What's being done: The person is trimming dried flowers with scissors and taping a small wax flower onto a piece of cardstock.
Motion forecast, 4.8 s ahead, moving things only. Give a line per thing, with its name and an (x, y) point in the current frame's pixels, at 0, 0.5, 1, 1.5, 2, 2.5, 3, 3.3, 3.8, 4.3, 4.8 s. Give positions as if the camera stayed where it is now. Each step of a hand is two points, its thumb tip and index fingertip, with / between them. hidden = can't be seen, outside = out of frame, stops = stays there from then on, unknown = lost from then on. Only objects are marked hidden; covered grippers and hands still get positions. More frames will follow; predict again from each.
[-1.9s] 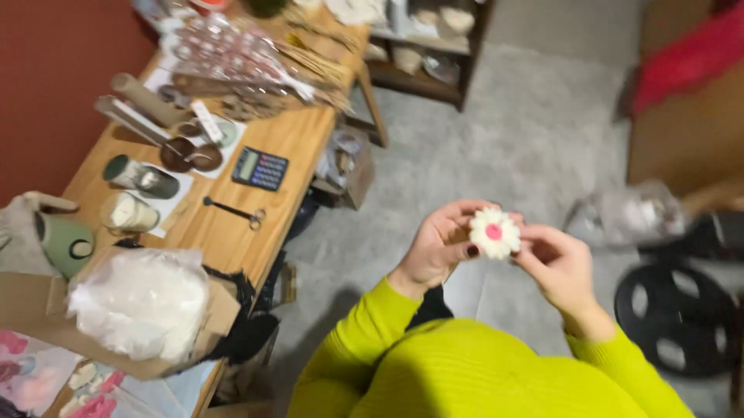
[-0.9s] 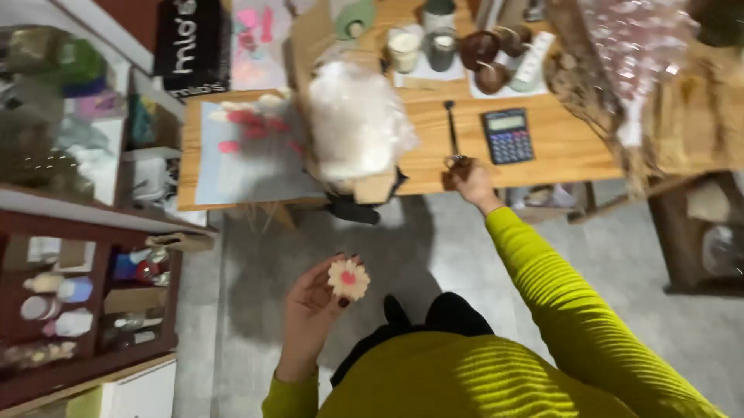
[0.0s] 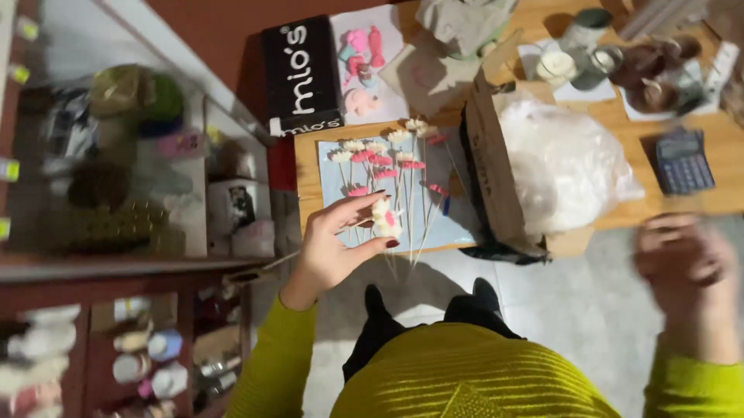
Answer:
white wax daisy on a wooden stick: (385, 219) (380, 208) (374, 210) (374, 213) (378, 221) (375, 219) (346, 201) (341, 190) (408, 198) (434, 186) (434, 216)
black wick trimmer scissors: (525, 220) (448, 288) (438, 284) (434, 283) (432, 287) (427, 284) (406, 250) (413, 242) (480, 242) (506, 256) (655, 227)
left hand: (388, 240)/(382, 193) (372, 231)/(394, 200) (365, 235)/(386, 198) (367, 239)/(385, 197) (369, 246)/(389, 204) (366, 246)/(385, 202) (336, 227)/(360, 186) (331, 216)/(353, 171) (393, 188)/(418, 186) (415, 171)/(452, 181) (428, 225)/(437, 202)
right hand: (677, 234)/(655, 228) (456, 349)/(458, 313) (444, 340)/(448, 313) (442, 335)/(445, 313) (444, 342)/(445, 320) (441, 339)/(445, 332) (420, 284)/(404, 275) (428, 280)/(406, 269) (539, 273)/(440, 268) (562, 290)/(458, 285) (640, 280)/(639, 263)

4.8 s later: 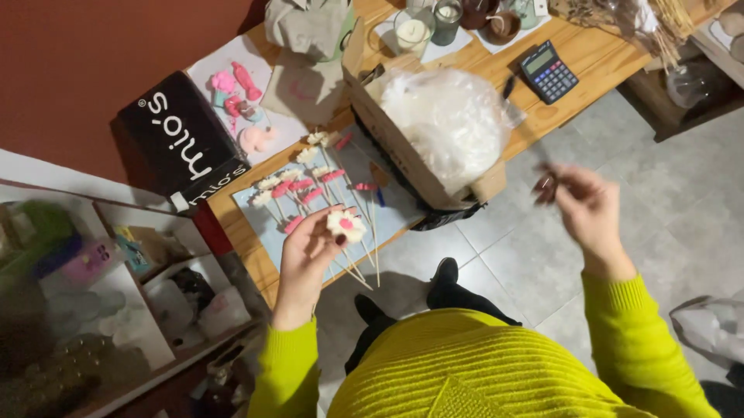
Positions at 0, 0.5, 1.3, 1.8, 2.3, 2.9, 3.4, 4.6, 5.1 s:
white wax daisy on a wooden stick: (345, 225) (472, 220) outside outside outside outside outside outside outside
black wick trimmer scissors: (529, 139) (487, 114) (711, 122) hidden hidden hidden hidden hidden hidden
left hand: (342, 238)/(342, 210) (470, 251)/(438, 198) outside outside outside outside outside outside outside
right hand: (549, 184)/(541, 169) (495, 139)/(495, 133) (722, 244)/(707, 235) outside outside outside outside outside unknown

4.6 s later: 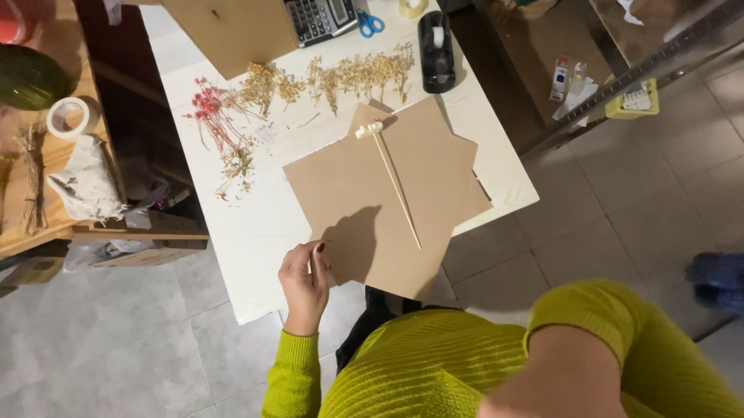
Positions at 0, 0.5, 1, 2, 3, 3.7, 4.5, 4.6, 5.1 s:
black tape dispenser: (436, 52) (436, 52) (436, 52) (436, 52) (444, 51) (446, 51) (458, 68) stops
small piece of clear tape: hidden hidden hidden hidden hidden hidden (475, 130) (486, 152) (448, 245)
left hand: (320, 246)/(325, 246) (346, 269)/(349, 266) (347, 264)/(348, 258) (468, 115)/(465, 95) (448, 99)/(461, 76) (449, 101)/(458, 79) (456, 117)/(453, 105) (480, 156)/(467, 140) (447, 258)/(425, 250)

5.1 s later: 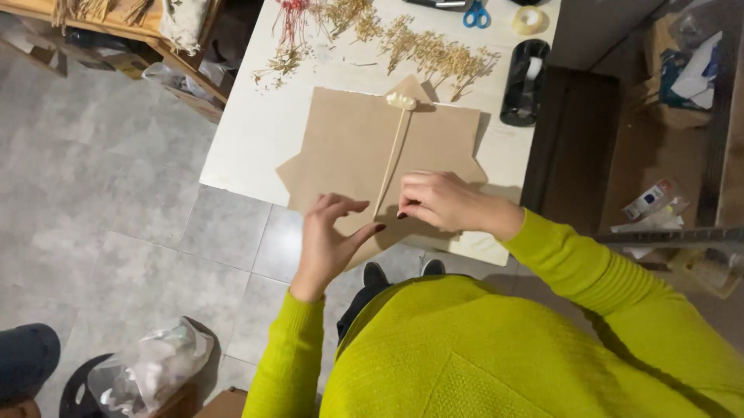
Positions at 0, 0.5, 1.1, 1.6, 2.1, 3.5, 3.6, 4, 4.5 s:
small piece of clear tape: (392, 221) (368, 203) (383, 184) (389, 188) (390, 190) hidden hidden hidden hidden
left hand: (379, 228)/(364, 208) (352, 204)/(350, 202) (366, 185)/(365, 185) (377, 185)/(367, 184) (381, 189)/(371, 187) (359, 185)/(355, 176) (339, 174)/(335, 170) (349, 190)/(353, 178) (400, 207)/(397, 171)
right hand: (405, 212)/(409, 208) (383, 201)/(386, 180) (397, 186)/(400, 185) (399, 188)/(407, 192) (397, 190)/(407, 193) (414, 197)/(429, 191) (441, 186)/(454, 183) (488, 177)/(500, 174) (491, 175)/(496, 172)

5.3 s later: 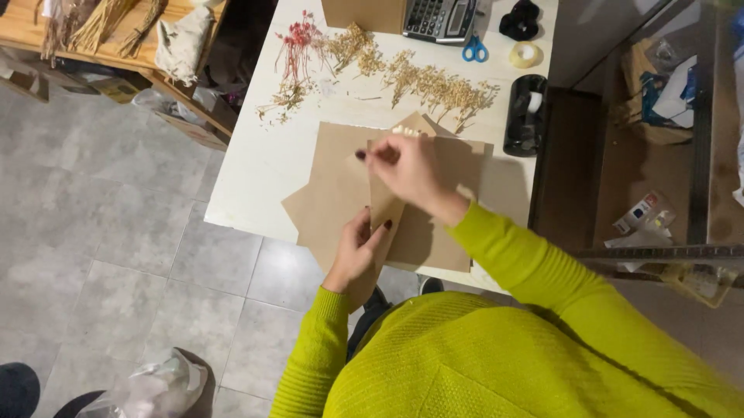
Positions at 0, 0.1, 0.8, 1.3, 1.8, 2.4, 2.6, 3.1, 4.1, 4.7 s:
white wax daisy on a wooden stick: (407, 132) (405, 130) (422, 166) (422, 171) (421, 172) (433, 182) (435, 180) (420, 147) (415, 140) (421, 137)
brown kraft cardstock sheet: (355, 203) (354, 199) (367, 213) (357, 213) (357, 215) (373, 220) (376, 217) (381, 207) (376, 201) (381, 196)
beige dried flower sprig: (475, 99) (475, 99) (475, 99) (475, 99) (475, 99) (475, 99) (475, 99) (475, 99) (477, 79) (475, 71)
left hand: (388, 229)/(390, 211) (383, 226)/(386, 212) (354, 263)/(362, 254) (334, 252)/(336, 250) (359, 259)/(352, 244) (372, 276)/(375, 243) (368, 264)/(377, 242) (405, 281)/(384, 232) (391, 255)/(379, 225) (380, 149)/(387, 137)
right hand: (370, 159)/(377, 158) (384, 178)/(386, 172) (447, 199)/(442, 204) (434, 187)/(441, 178) (426, 182)/(426, 171) (468, 210)/(469, 207) (454, 237)/(464, 240) (453, 191)/(461, 185) (457, 107)/(459, 110) (470, 98)/(472, 105)

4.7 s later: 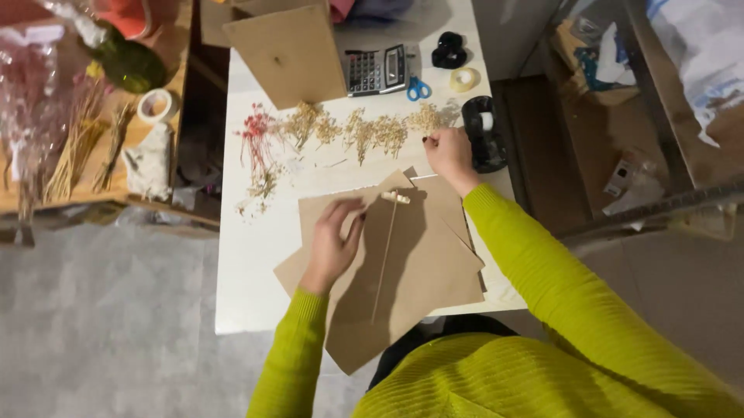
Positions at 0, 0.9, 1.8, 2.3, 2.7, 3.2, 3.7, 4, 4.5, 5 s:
beige dried flower sprig: (425, 118) (430, 177) (420, 185) (417, 188) (417, 181) (431, 194) stops
left hand: (361, 219)/(364, 206) (383, 219)/(376, 218) (388, 216)/(382, 215) (386, 216)/(382, 215) (387, 218)/(382, 213) (429, 220)/(422, 216) (481, 175)/(486, 162) (482, 172)/(486, 159) (487, 177)/(500, 154) (489, 174)/(501, 154)
right hand: (428, 140)/(432, 145) (422, 201)/(419, 200) (404, 207)/(404, 215) (416, 206)/(414, 199) (424, 200)/(420, 191) (530, 158)/(530, 153) (489, 154)/(492, 157) (499, 159)/(500, 162) (499, 174)/(497, 177) (501, 175)/(499, 175)

